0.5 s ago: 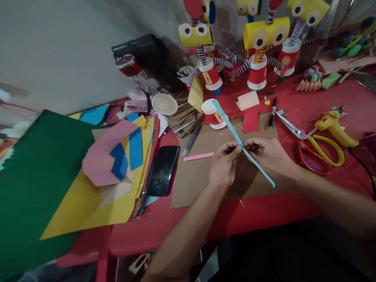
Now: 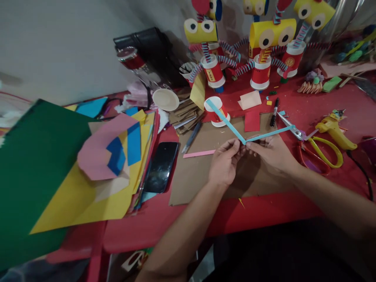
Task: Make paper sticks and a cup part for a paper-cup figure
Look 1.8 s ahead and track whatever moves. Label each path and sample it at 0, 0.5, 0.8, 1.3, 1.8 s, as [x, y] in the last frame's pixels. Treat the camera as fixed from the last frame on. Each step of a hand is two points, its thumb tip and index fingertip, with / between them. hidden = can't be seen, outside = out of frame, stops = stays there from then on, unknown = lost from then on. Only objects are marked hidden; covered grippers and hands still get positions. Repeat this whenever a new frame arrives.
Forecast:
light blue folded paper strips: [245, 143] [243, 144] [236, 143] [246, 142] [242, 144]
left hand: [245, 141]/[239, 143] [245, 143]/[238, 143] [237, 141]/[227, 142] [246, 141]/[240, 142] [248, 144]/[237, 145]
right hand: [244, 145]/[243, 148] [240, 147]/[244, 147] [245, 140]/[252, 151] [244, 141]/[246, 144] [240, 145]/[243, 149]

